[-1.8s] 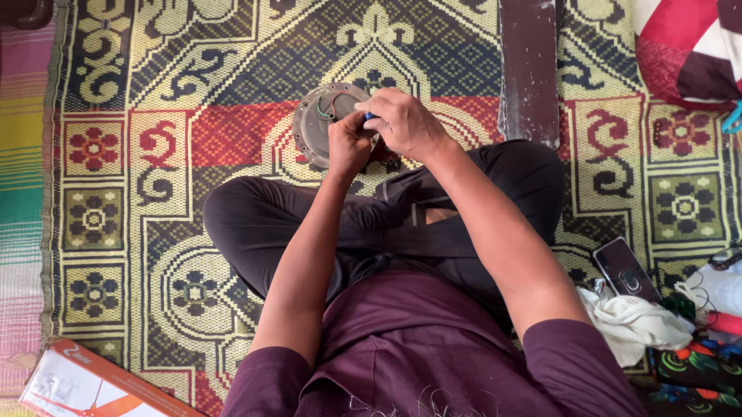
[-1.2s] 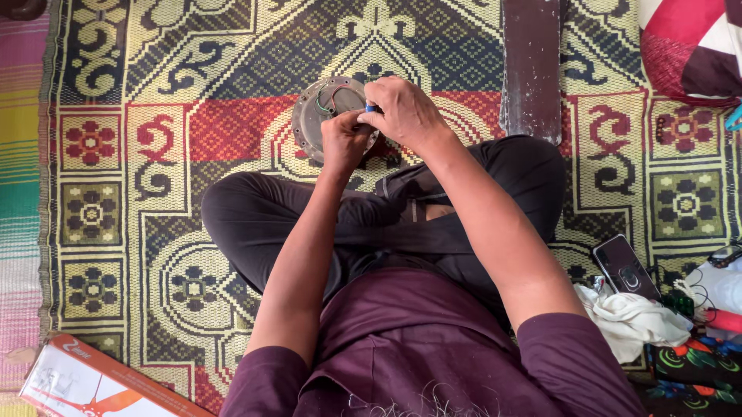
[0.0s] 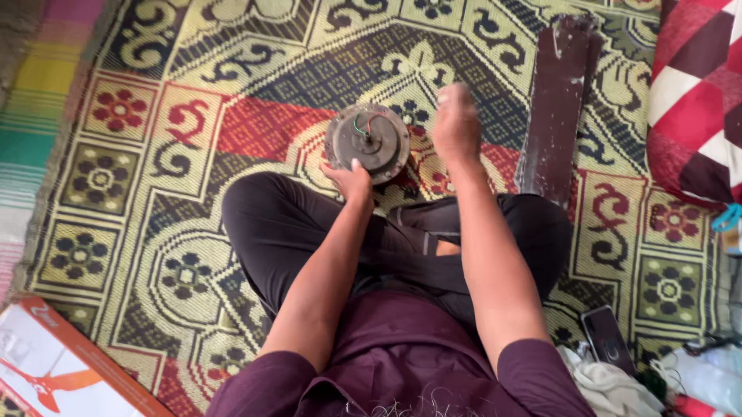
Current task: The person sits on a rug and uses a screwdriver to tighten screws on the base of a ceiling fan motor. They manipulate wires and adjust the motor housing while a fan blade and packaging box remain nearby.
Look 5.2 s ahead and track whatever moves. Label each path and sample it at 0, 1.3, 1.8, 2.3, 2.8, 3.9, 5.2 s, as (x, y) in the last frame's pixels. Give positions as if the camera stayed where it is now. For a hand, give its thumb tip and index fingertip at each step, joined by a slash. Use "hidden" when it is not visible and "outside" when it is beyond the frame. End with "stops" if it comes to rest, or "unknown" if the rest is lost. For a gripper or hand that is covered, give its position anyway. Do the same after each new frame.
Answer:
blue-handled screwdriver: (444, 102) (440, 162) (426, 182) (416, 194) (420, 189) (432, 165) (419, 168)
left hand: (354, 160)/(320, 167) (369, 170)/(334, 177) (356, 163)/(326, 157) (358, 165)/(307, 157) (374, 161)/(358, 156) (361, 171)/(363, 186) (369, 159)/(344, 146)
right hand: (441, 97)/(444, 98) (430, 172)/(438, 159) (419, 189)/(428, 183) (412, 203)/(414, 189) (413, 194)/(417, 190) (419, 162)/(425, 156) (404, 177)/(407, 169)

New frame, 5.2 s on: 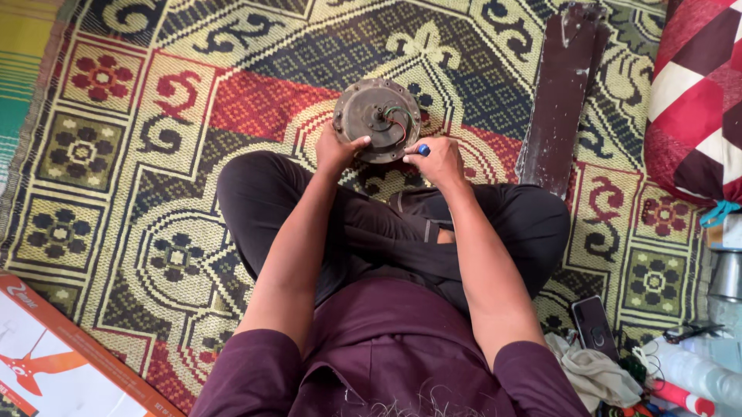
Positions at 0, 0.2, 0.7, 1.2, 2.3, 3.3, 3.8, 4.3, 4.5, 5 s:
blue-handled screwdriver: (421, 151) (419, 154) (417, 157) (414, 159) (416, 160) (407, 163) (411, 157) (409, 161) (407, 158) (413, 156)
left hand: (369, 139)/(344, 125) (371, 141)/(347, 129) (373, 141)/(349, 131) (374, 141)/(349, 131) (375, 142)/(347, 130) (376, 143)/(347, 133) (372, 146)/(343, 141) (371, 142)/(341, 133) stops

